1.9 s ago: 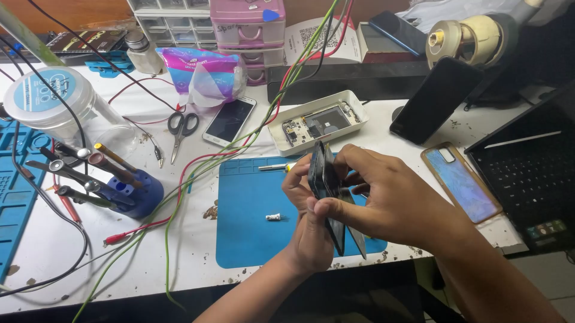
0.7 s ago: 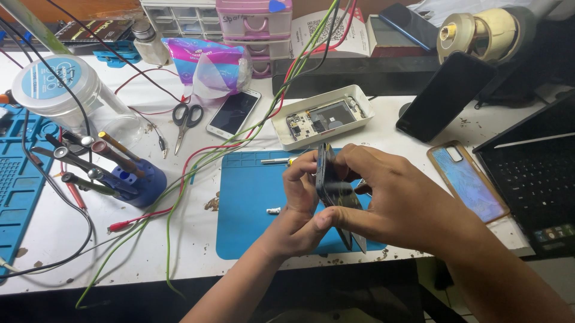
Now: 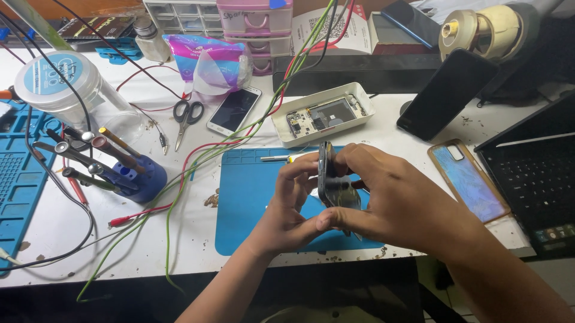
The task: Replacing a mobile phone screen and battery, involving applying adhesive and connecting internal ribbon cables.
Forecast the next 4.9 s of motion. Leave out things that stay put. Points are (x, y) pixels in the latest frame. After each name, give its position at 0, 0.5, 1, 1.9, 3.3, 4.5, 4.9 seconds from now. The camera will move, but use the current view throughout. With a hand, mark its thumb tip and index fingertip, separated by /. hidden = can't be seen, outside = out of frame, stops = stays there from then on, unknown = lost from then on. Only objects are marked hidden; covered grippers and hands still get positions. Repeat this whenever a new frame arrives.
phone with black OG Plus screen: (334, 188) (334, 187) (327, 197) (313, 194) (319, 196) (327, 194) (334, 205)
left hand: (331, 220)/(319, 168) (333, 224)/(323, 154) (326, 242)/(329, 166) (300, 224)/(297, 150) (294, 184)/(300, 163) (294, 158)/(306, 138) (290, 177)/(311, 145)
right hand: (320, 220)/(326, 171) (315, 239)/(324, 173) (312, 254)/(348, 195) (369, 251)/(368, 185) (353, 219)/(350, 202) (359, 240)/(355, 207) (365, 255)/(369, 215)

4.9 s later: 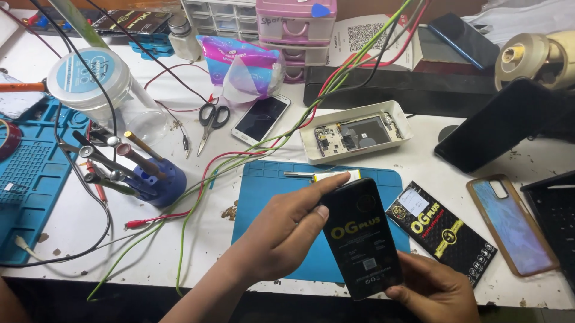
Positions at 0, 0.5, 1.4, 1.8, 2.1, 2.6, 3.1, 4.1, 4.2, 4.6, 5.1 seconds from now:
phone with black OG Plus screen: (361, 239) (359, 247) (377, 256) (370, 244) (368, 249) (367, 251) (360, 232) (357, 237) (361, 236) (361, 236) (360, 242)
left hand: (321, 211)/(347, 176) (319, 209)/(346, 183) (353, 254)/(357, 222) (364, 238)/(364, 201) (364, 236)/(364, 217) (364, 242)/(361, 226) (338, 192)/(339, 186) (328, 190)/(343, 165) (327, 200)/(329, 175) (325, 208)/(323, 209) (325, 216)/(322, 219)
right hand: (387, 293)/(396, 249) (387, 303)/(399, 263) (378, 290)/(378, 259) (377, 275)/(388, 259) (376, 277)/(389, 263) (380, 296)/(386, 266) (406, 277)/(409, 251) (398, 272)/(386, 261) (400, 270)/(390, 258) (396, 269)/(388, 259) (393, 269)/(386, 257)

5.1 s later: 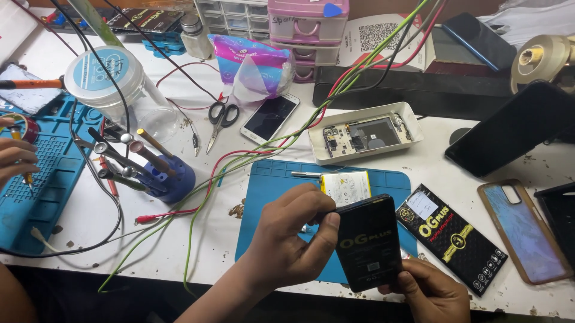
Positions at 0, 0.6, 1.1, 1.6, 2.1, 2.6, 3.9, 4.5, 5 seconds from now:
phone with black OG Plus screen: (367, 243) (363, 232) (359, 226) (362, 231) (359, 230) (359, 221) (366, 236) (364, 247) (360, 253)
left hand: (332, 217)/(329, 220) (323, 181)/(321, 200) (316, 176)/(310, 198) (316, 181)/(300, 202) (315, 179)/(299, 201) (349, 233)/(352, 207) (338, 239)/(335, 259) (332, 228)/(313, 259) (325, 213)/(332, 227)
right hand: (399, 271)/(392, 259) (405, 274)/(396, 251) (393, 283)/(389, 236) (398, 282)/(393, 237) (393, 281)/(391, 236) (388, 278)/(384, 230) (392, 266)/(376, 242) (392, 272)/(378, 246) (391, 274)/(384, 251)

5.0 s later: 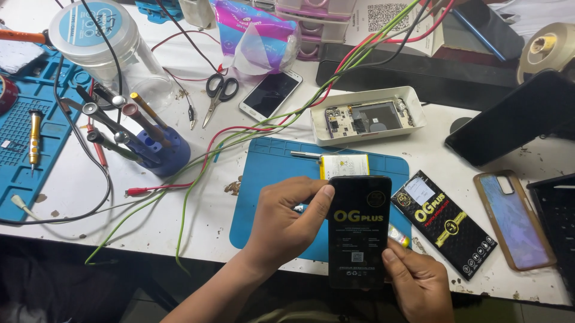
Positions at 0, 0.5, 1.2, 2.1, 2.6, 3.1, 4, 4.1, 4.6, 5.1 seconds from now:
phone with black OG Plus screen: (358, 232) (352, 234) (351, 236) (351, 240) (356, 236) (368, 231) (365, 228) (366, 231) (371, 253) (359, 223)
left hand: (328, 189)/(333, 204) (328, 182)/(339, 185) (374, 193)/(372, 190) (375, 203)/(369, 197) (375, 181)/(365, 192) (406, 183)/(392, 192) (399, 169)/(386, 183) (401, 173)/(387, 188) (411, 192)/(392, 206) (391, 158)/(376, 175)
right hand: (386, 255)/(379, 233) (380, 255)/(373, 231) (377, 260)/(372, 240) (378, 264)/(370, 241) (392, 247)/(374, 236) (398, 202)/(394, 222) (392, 230)/(384, 205) (393, 226)/(384, 208) (403, 209)/(411, 247) (389, 232)/(389, 214)

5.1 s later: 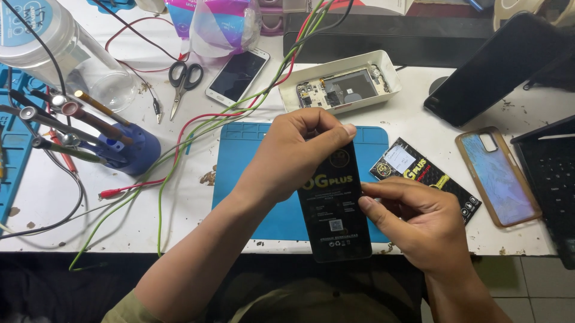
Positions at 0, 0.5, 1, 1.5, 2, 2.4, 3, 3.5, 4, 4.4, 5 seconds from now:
phone with black OG Plus screen: (330, 199) (325, 188) (322, 181) (329, 187) (336, 192) (337, 192) (334, 191) (338, 188) stops
left hand: (353, 128)/(340, 147) (347, 120)/(334, 139) (336, 108)/(320, 125) (330, 110)/(315, 127) (335, 118)/(321, 133) (333, 115)/(320, 130) (331, 112)/(316, 127) (326, 109)/(316, 125) (324, 109)/(310, 127) (325, 111)/(313, 127) (330, 114)/(318, 130)
right hand: (363, 205)/(362, 187) (361, 216)/(355, 186) (367, 226)/(363, 193) (373, 258)/(381, 222) (378, 254)/(387, 220) (379, 254)/(387, 217) (382, 255)/(383, 224) (380, 253)/(384, 228) (377, 255)/(386, 228) (376, 258)/(388, 228) (375, 256)/(390, 224)

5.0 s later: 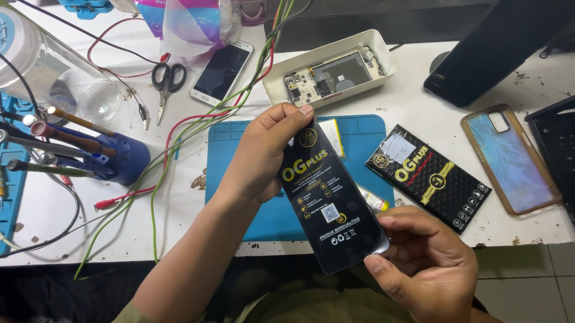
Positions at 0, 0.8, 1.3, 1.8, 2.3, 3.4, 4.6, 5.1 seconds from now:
phone with black OG Plus screen: (328, 193) (327, 190) (318, 181) (315, 161) (317, 166) (316, 178) (286, 238) (284, 217)
silver glue tube with yellow collar: (368, 197) (368, 197) (368, 197) (368, 197) (368, 197) (368, 197) (368, 197) (344, 181)
left hand: (311, 109)/(300, 128) (307, 107)/(297, 126) (277, 102)/(272, 125) (272, 92)/(265, 120) (273, 98)/(261, 126) (268, 121)/(274, 132) (231, 260)/(232, 252) (221, 239)/(233, 232)
right hand: (369, 259)/(384, 223) (371, 258)/(388, 226) (385, 229)/(390, 217) (358, 212)/(358, 192) (344, 226)/(351, 204) (350, 231)/(358, 216) (349, 250)/(337, 236) (348, 232)/(333, 219)

